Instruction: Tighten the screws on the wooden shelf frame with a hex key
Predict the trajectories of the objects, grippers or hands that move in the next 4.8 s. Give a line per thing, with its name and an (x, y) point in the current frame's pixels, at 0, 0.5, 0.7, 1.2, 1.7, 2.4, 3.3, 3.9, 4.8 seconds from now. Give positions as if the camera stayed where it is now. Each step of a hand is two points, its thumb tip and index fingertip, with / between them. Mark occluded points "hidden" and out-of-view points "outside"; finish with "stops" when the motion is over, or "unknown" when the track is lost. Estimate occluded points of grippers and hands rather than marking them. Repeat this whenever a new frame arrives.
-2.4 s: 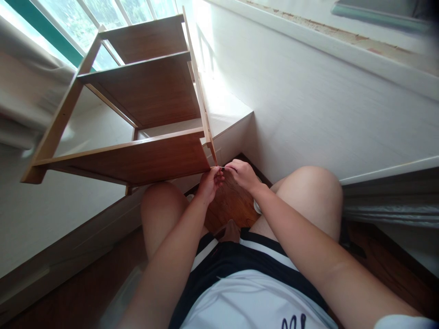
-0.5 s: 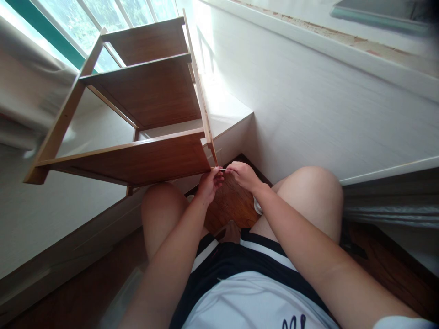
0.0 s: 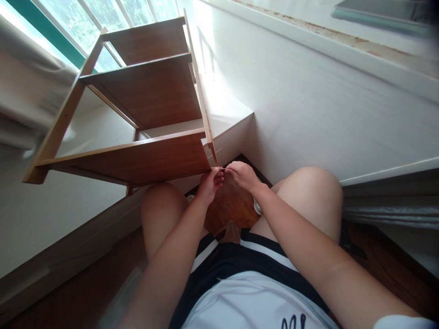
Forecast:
right hand: (226, 170)/(226, 174) (227, 170)/(228, 174) (226, 170)/(227, 173) (225, 168)/(228, 173) stops

